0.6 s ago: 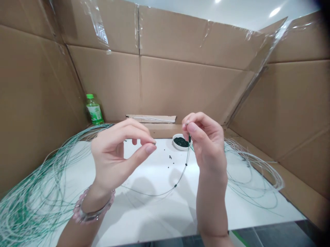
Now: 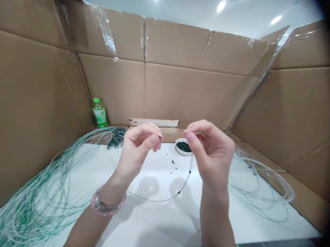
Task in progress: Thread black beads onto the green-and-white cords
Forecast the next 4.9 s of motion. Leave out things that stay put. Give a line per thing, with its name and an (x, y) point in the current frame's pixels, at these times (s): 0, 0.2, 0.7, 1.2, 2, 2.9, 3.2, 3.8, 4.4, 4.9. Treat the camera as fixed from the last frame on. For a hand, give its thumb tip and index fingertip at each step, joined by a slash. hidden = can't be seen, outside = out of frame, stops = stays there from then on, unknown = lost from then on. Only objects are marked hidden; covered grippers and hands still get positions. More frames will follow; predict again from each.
green-and-white cord with beads: (179, 193) (174, 202) (172, 207) (173, 196) (167, 205) (174, 201) (171, 206) (170, 224) (166, 214) (166, 212)
small black bead: (160, 137) (164, 141) (166, 144) (165, 144) (165, 140) (168, 143) stops
left hand: (162, 138)/(162, 142) (166, 138)/(166, 143) (169, 142)/(166, 145) (169, 146)/(167, 148) (164, 143)/(165, 144) (163, 144)/(166, 146) (164, 144)/(166, 146) (165, 143)/(168, 146) (167, 146)/(168, 146) (166, 146)/(167, 147)
right hand: (187, 134)/(187, 139) (172, 147)/(173, 147) (169, 151)/(169, 150) (170, 149)/(169, 152) (171, 143)/(171, 145) (178, 145)/(172, 150) (177, 145)/(172, 152) (177, 146)/(172, 152) (173, 149)/(172, 152) (174, 147)/(172, 151)

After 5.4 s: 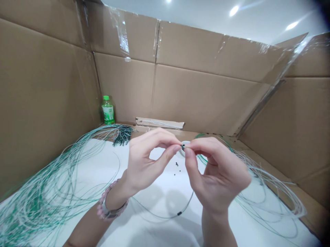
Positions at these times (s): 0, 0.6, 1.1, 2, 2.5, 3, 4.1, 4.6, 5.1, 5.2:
green-and-white cord with beads: (179, 213) (179, 213) (180, 217) (180, 208) (179, 207) (179, 206) (176, 213) (176, 200) (182, 200) (184, 193)
left hand: (179, 148)/(181, 148) (179, 147)/(181, 148) (180, 147)/(182, 148) (177, 149)/(181, 149) (176, 145)/(179, 146) (176, 144)/(178, 146) (170, 135)/(169, 143) (167, 132)/(165, 139) (179, 137)/(177, 143) (181, 134)/(181, 136)
right hand: (188, 150)/(188, 154) (188, 148)/(187, 153) (187, 149)/(185, 151) (189, 150)/(186, 154) (186, 150)/(187, 151) (184, 148)/(185, 150) (178, 146)/(179, 148) (175, 145)/(172, 148) (181, 143)/(176, 144) (183, 137)/(181, 140)

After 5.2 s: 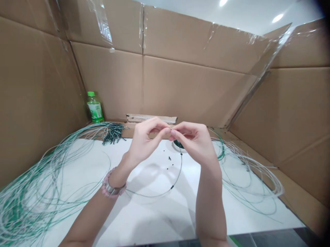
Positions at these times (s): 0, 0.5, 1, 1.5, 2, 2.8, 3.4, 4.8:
green-and-white cord with beads: (172, 187) (178, 184) (176, 182) (167, 198) (163, 204) (162, 198) (165, 202) (158, 206)
small black bead: (164, 150) (167, 143) (170, 137) (161, 131) (164, 135) (156, 132) (164, 139) (167, 139)
right hand: (170, 131)/(169, 134) (182, 123)/(182, 129) (179, 125)/(179, 129) (170, 138)/(172, 141) (165, 140)/(167, 148) (167, 139)/(168, 146) (170, 144)/(170, 150) (174, 140)/(173, 142)

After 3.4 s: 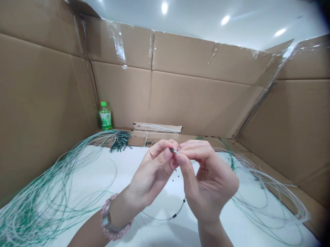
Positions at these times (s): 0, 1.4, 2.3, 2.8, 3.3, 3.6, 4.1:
green-and-white cord with beads: (174, 215) (167, 219) (172, 212) (170, 226) (172, 212) (174, 209) (176, 208)
small black bead: (172, 150) (173, 151) (178, 153) hidden hidden hidden hidden
left hand: (172, 149)/(172, 150) (173, 150)/(175, 152) (176, 152)/(178, 153) (173, 147)/(174, 150) (167, 141)/(167, 146) (174, 142)/(173, 148) (177, 143)/(176, 148)
right hand: (178, 156)/(179, 163) (182, 152)/(182, 155) (180, 157)/(181, 160) (177, 153)/(175, 154) (177, 154)/(177, 157) (178, 149)/(176, 148) (179, 147)/(177, 151)

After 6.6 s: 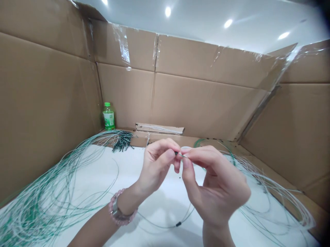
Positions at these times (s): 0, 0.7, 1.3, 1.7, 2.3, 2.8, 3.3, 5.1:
green-and-white cord with beads: (178, 224) (179, 223) (181, 224) (181, 224) (177, 217) (172, 224) (175, 224) (183, 208)
left hand: (174, 150)/(178, 153) (175, 151)/(175, 151) (178, 151)/(179, 152) (179, 152)/(181, 153) (179, 152)/(178, 151) (177, 149)/(174, 152) (179, 149)/(176, 152) (181, 143)/(182, 144)
right hand: (183, 162)/(183, 162) (182, 161)/(183, 161) (183, 161)/(184, 164) (183, 161)/(184, 164) (179, 156)/(180, 158) (183, 156)/(183, 162) (182, 155)/(181, 161) (187, 147)/(186, 151)

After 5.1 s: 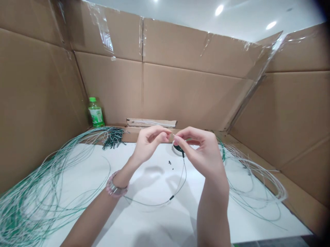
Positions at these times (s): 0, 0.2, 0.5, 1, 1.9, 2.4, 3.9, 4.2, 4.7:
green-and-white cord with beads: (172, 198) (174, 197) (178, 194) (180, 197) (168, 209) (169, 210) (166, 206) (165, 212) (165, 210)
small black bead: (170, 161) (170, 161) hidden hidden (169, 144) (172, 147) (167, 144) stops
right hand: (176, 138)/(174, 142) (181, 138)/(181, 142) (183, 140)/(183, 144) (185, 138)/(184, 141) (175, 152)/(176, 154) (177, 154)/(177, 157) (178, 149)/(172, 153) (178, 148)/(172, 152) (176, 149)/(171, 154)

